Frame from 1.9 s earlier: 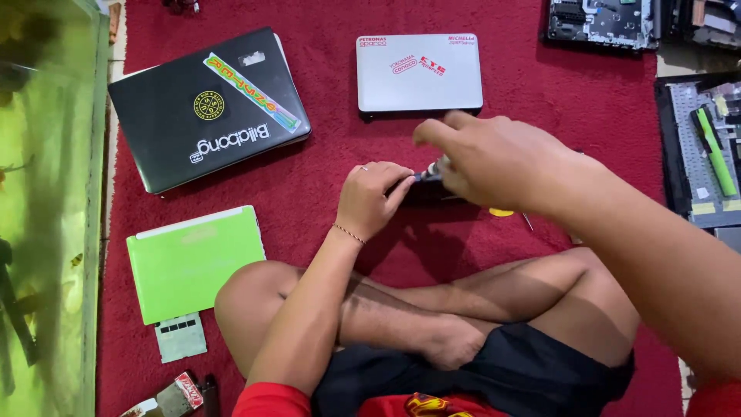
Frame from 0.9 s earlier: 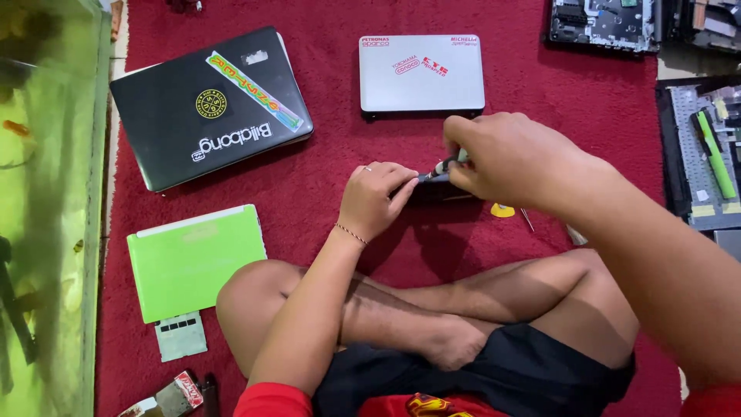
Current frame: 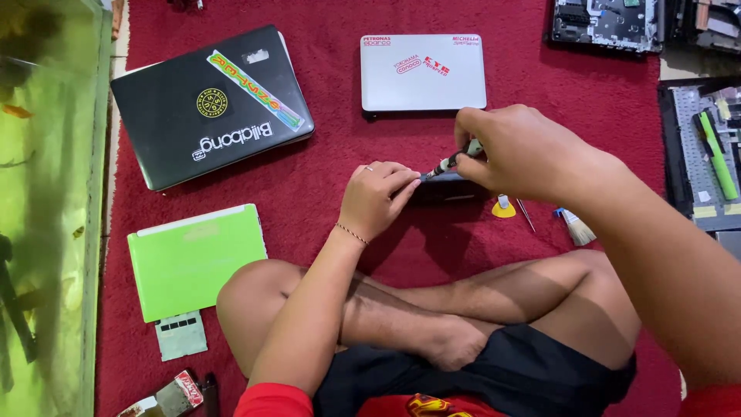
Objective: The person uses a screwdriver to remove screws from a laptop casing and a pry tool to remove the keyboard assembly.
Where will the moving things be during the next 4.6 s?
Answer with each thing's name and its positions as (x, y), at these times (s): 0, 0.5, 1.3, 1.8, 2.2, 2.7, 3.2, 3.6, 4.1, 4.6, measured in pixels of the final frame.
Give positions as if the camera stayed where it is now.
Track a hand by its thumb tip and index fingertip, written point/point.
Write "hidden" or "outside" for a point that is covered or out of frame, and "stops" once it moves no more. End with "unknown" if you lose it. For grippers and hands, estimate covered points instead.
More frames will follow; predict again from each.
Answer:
black and silver precision screwdriver: (455, 160) (456, 159) (455, 157) (481, 150) (511, 158) stops
right hand: (456, 161)/(470, 146) (457, 160)/(470, 148) (456, 158)/(466, 144) (489, 154)/(487, 136) (515, 159)/(528, 147) (508, 161)/(520, 145) stops

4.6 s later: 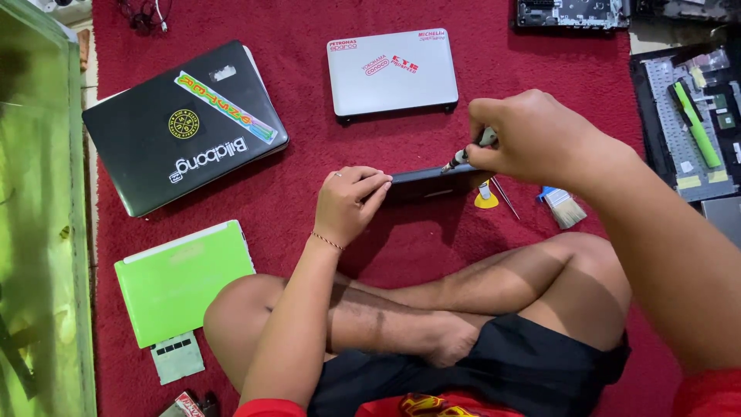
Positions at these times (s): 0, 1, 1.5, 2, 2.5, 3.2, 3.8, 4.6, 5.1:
black and silver precision screwdriver: (470, 151) (458, 164) (456, 164) (453, 164) (458, 159) (458, 159) (456, 158) (457, 150) (421, 157)
right hand: (474, 150)/(484, 138) (467, 157)/(485, 147) (467, 157)/(475, 147) (459, 155)/(466, 130) (475, 164)/(465, 151) (455, 145)/(473, 124) (461, 148)/(449, 120) (464, 142)/(469, 132) (427, 148)/(437, 141)

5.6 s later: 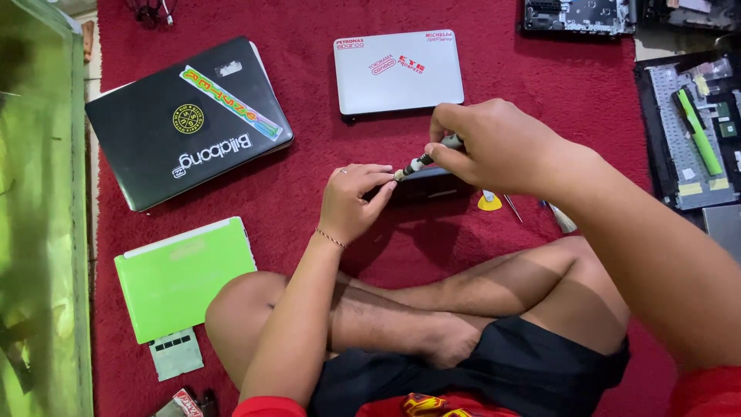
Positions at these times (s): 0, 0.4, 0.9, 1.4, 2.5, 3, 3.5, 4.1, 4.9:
black and silver precision screwdriver: (427, 159) (425, 159) (522, 142) (533, 145) (519, 152) (516, 155) (523, 148) (522, 150) (533, 141)
right hand: (437, 153)/(441, 142) (436, 153)/(439, 143) (528, 146)/(544, 127) (536, 149)/(552, 133) (520, 145)/(549, 137) (509, 139)/(529, 123) (521, 144)/(519, 109) (521, 143)/(532, 116) (541, 142)/(541, 118)

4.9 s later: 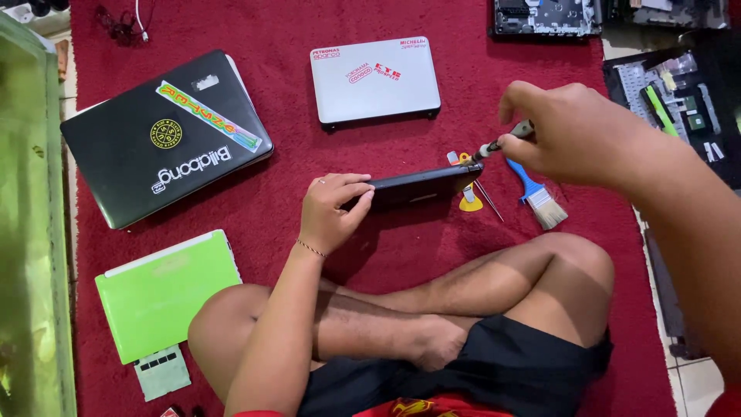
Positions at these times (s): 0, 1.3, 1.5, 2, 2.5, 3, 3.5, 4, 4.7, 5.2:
small black HP laptop: (406, 188) (402, 190) (402, 190) (402, 191) (408, 187) (409, 194) (399, 208) (387, 178) stops
black and silver precision screwdriver: (501, 141) (405, 162) (403, 162) (403, 164) (460, 225) (465, 252) stops
left hand: (370, 192)/(373, 192) (370, 191)/(372, 189) (369, 191)/(372, 190) (371, 192)/(373, 190) (371, 192)/(375, 190) (374, 198)/(378, 196) (319, 211)/(325, 209) (335, 191)/(335, 191) (324, 245)/(324, 247) (327, 253)/(323, 251)
right hand: (510, 142)/(509, 119) (413, 162)/(419, 145) (410, 164)/(416, 147) (409, 161)/(414, 145) (473, 228)/(466, 218) (485, 173)/(481, 172) (465, 209)/(456, 189) (433, 178)/(447, 150) (441, 192)/(447, 168) (443, 195)/(446, 173)

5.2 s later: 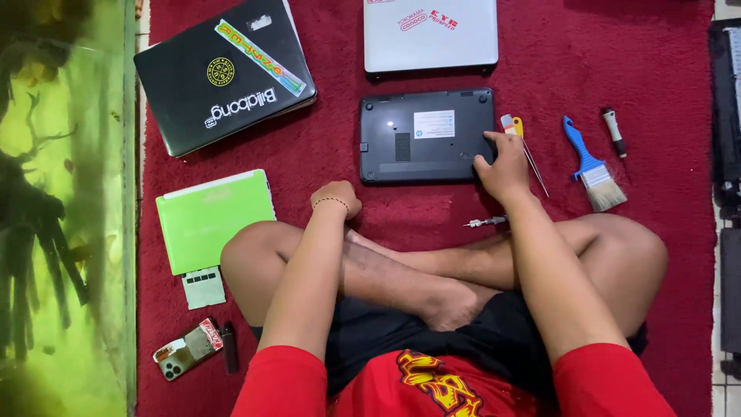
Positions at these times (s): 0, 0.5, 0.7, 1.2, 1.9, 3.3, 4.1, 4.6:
small black HP laptop: (427, 136) (427, 136) (427, 136) (426, 135) (425, 112) (405, 130) (409, 121) (412, 112)
left hand: (352, 203)/(349, 202) (351, 208)/(352, 209) (347, 209)/(350, 211) (375, 155)/(357, 134) (361, 129)/(339, 114) (366, 121)/(351, 105) (365, 150)/(328, 121) (364, 141)/(332, 119)
right hand: (479, 158)/(486, 135) (479, 160)/(487, 135) (480, 158)/(486, 133) (471, 138)/(497, 120) (480, 118)/(499, 103) (438, 117)/(439, 107) (429, 58)/(434, 56) (464, 61)/(466, 40)

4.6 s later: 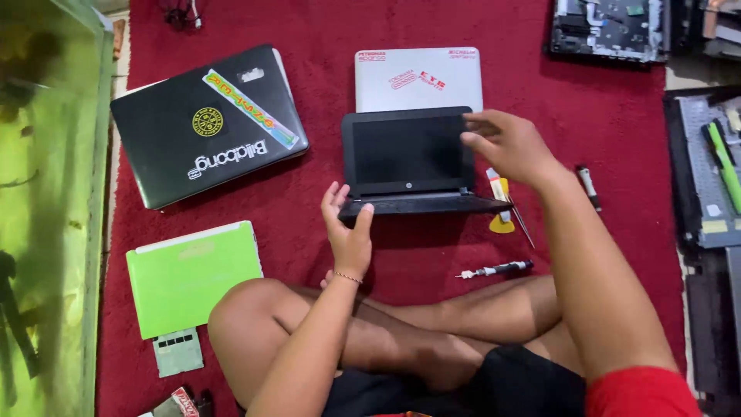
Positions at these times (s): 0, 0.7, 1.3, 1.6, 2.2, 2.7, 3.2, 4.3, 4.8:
small black HP laptop: (415, 180) (420, 182) (416, 209) (417, 211) (421, 186) (423, 188) (422, 191) (422, 177) (423, 176)
flat silver pry tool: (497, 188) (497, 188) (497, 188) (497, 188) (497, 188) (497, 188) (497, 188) (500, 189) (512, 181)
left hand: (368, 208)/(335, 184) (340, 207)/(342, 195) (359, 255)/(356, 241) (361, 259)/(355, 242) (364, 232)/(360, 202) (362, 228)/(357, 203) (371, 227)/(360, 193) (376, 259)/(359, 197) (378, 230)/(365, 194)
right hand: (468, 140)/(468, 119) (499, 201)/(484, 195) (486, 251)/(478, 226) (486, 258)/(477, 224) (485, 222)/(485, 191) (486, 226)/(483, 201) (480, 209)/(487, 192) (506, 200)/(505, 187) (513, 193)/(515, 183)

